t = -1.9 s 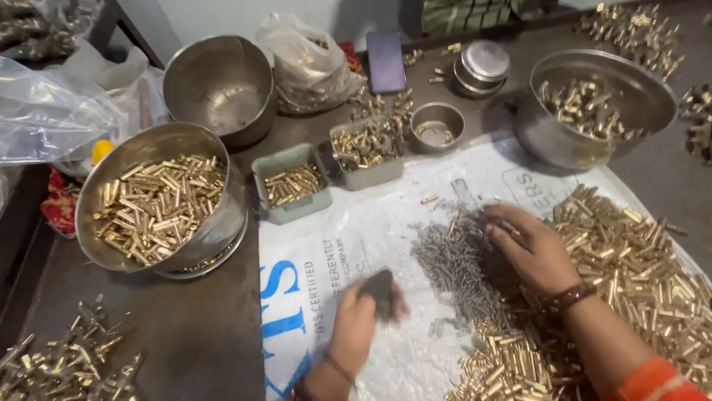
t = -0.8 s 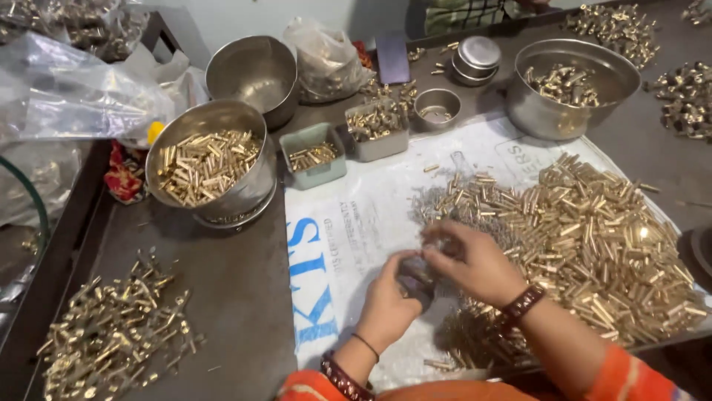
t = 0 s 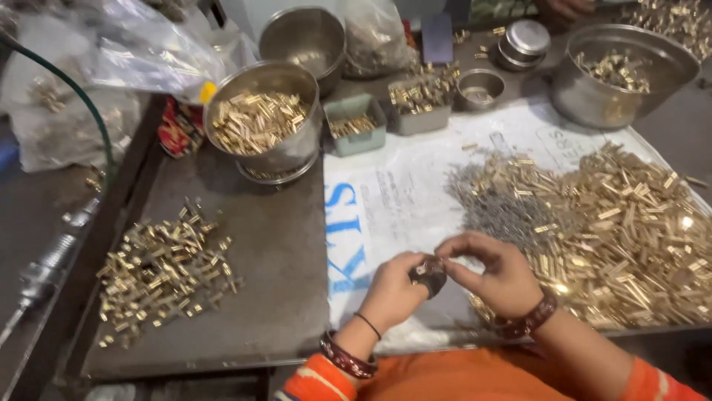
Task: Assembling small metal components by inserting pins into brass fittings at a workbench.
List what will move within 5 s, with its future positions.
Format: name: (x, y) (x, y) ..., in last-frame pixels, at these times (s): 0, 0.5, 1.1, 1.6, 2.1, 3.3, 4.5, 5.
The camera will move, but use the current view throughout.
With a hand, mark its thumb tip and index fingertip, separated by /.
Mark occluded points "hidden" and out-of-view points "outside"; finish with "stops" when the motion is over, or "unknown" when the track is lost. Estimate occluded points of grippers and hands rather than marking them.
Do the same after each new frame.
handful of brass fittings: (424, 271) (448, 242) (436, 246) (428, 228) (439, 232) (424, 249) (429, 256) (429, 266)
left hand: (430, 282)/(434, 262) (460, 255)/(474, 239) (445, 256)/(457, 247) (431, 243)/(443, 228) (436, 247)/(447, 233) (434, 226)/(444, 242) (437, 228)/(445, 252) (424, 241)/(437, 252)
right hand: (447, 268)/(440, 255) (531, 183)/(524, 173) (539, 169)/(547, 170) (470, 212)/(458, 199) (455, 214)/(447, 205) (485, 249)/(475, 251) (492, 269)/(487, 259) (446, 254)/(440, 241)

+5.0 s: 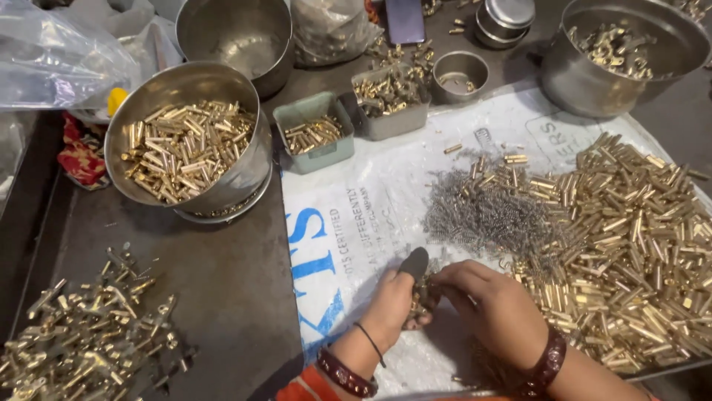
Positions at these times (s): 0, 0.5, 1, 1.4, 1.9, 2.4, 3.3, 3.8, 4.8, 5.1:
handful of brass fittings: (421, 299) (423, 313) (399, 286) (401, 282) (394, 263) (454, 302) (352, 241) (472, 362) (424, 310) (439, 309)
left hand: (411, 269)/(427, 279) (431, 270)/(444, 294) (401, 263)/(419, 254) (427, 283)/(418, 246) (402, 274)/(404, 253) (441, 323)/(462, 291) (354, 257)/(364, 230) (472, 381)/(478, 364) (442, 325)/(447, 307) (438, 326)/(448, 299)
right hand: (442, 296)/(433, 280) (459, 275)/(457, 267) (484, 197)/(482, 184) (482, 220)/(475, 214) (408, 244)/(401, 235) (474, 257)/(469, 235) (423, 326)/(414, 310) (431, 270)/(421, 257) (454, 310)/(452, 298) (517, 294)/(515, 284)

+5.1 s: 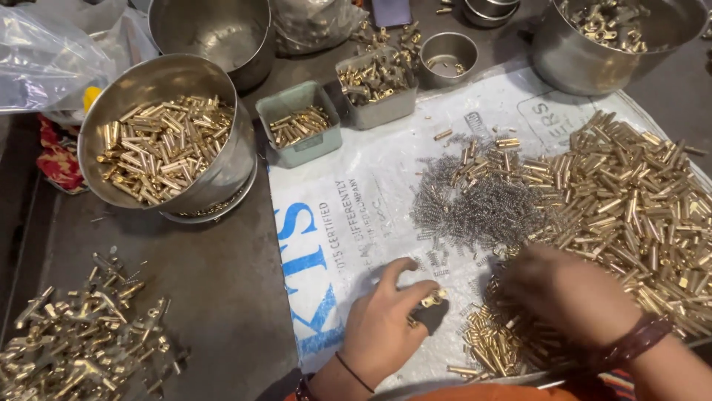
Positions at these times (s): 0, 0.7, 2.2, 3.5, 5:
handful of brass fittings: (429, 301) (425, 315) (401, 325) (390, 313) (382, 201)
left hand: (428, 318)/(438, 291) (435, 329)/(446, 303) (422, 296)/(436, 298) (406, 281)/(418, 289) (387, 188)/(400, 184)
right hand: (508, 282)/(506, 271) (527, 275)/(533, 255) (496, 254)/(490, 232) (490, 222)/(480, 214) unknown

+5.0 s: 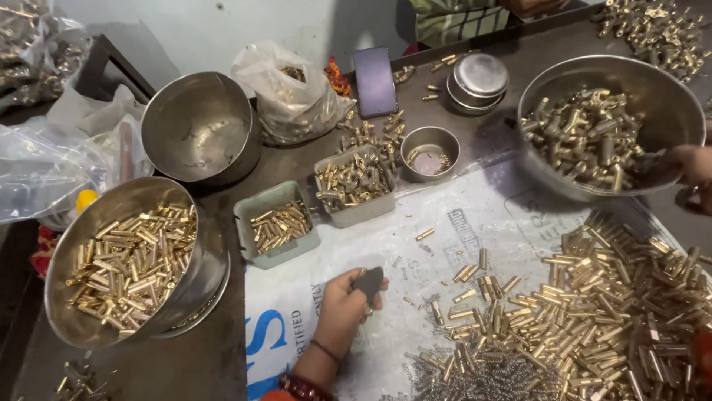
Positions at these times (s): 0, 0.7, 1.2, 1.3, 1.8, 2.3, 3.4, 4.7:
large steel bowl: hidden (520, 198) (485, 270) (493, 295) (596, 142) (582, 171) stops
handful of brass fittings: (365, 303) (393, 251) (384, 264) (383, 267) (373, 282) (315, 291) outside (387, 380)
batch of dark brass fittings: hidden (481, 284) (435, 357) (435, 357) (435, 357) (434, 313) (426, 291) (427, 291)
left hand: (371, 289)/(385, 284) (392, 234)/(405, 224) (385, 263)/(392, 239) (381, 264)/(390, 241) (380, 250)/(397, 240) (318, 277)/(331, 263) outside outside/(407, 367)

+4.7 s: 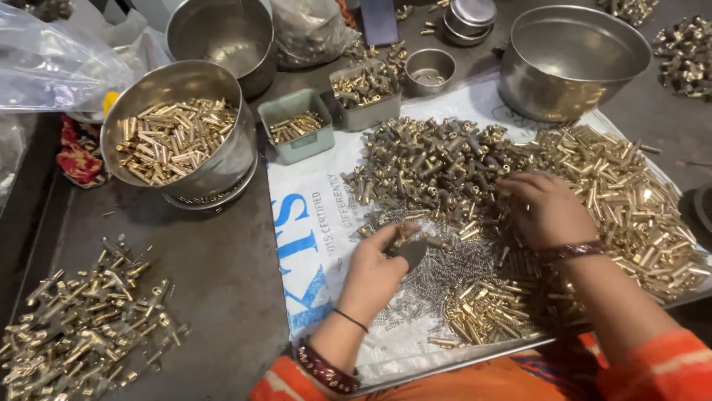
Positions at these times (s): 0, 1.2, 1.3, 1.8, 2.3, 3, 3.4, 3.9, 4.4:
handful of brass fittings: (398, 243) (352, 305) (353, 308) hidden hidden hidden hidden hidden hidden
brass fitting: hidden hidden hidden hidden (398, 278) (369, 254) (353, 261) (429, 270) (408, 259)
left hand: (409, 264)/(414, 234) (338, 256)/(389, 271) (341, 259)/(392, 275) (128, 280)/(110, 267) (395, 302)/(398, 258) (369, 279)/(367, 245) (350, 282)/(357, 243) (440, 286)/(448, 268) (427, 273)/(432, 254)
right hand: (512, 209)/(499, 184) (520, 209)/(523, 198) (520, 210)/(523, 199) (517, 217)/(520, 203) (441, 281)/(434, 244) (389, 246)/(362, 224) (382, 250)/(364, 215) (496, 239)/(491, 222) (457, 258)/(446, 243)

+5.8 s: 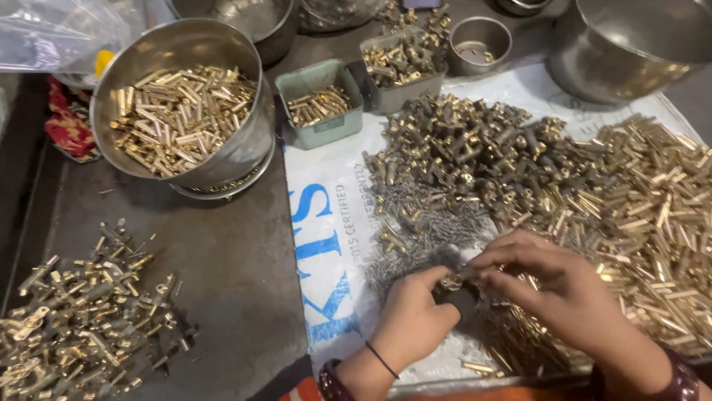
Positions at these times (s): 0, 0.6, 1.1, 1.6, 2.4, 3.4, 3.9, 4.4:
brass fitting: (451, 284) (453, 323) (444, 314) (436, 306) (428, 302) (443, 279) (443, 283) (437, 278)
left hand: (456, 302)/(461, 276) (470, 313)/(476, 315) (441, 285)/(457, 283) (430, 269)/(449, 279) (429, 273)/(445, 293) (440, 310)/(458, 276) (449, 309)/(459, 272) (442, 301)/(453, 274)
right hand: (488, 279)/(478, 260) (477, 297)/(465, 283) (482, 256)/(483, 246) (458, 303)/(457, 286) (500, 216)/(509, 191) (478, 285)/(473, 263) (497, 271)/(486, 267) (502, 275)/(485, 249)

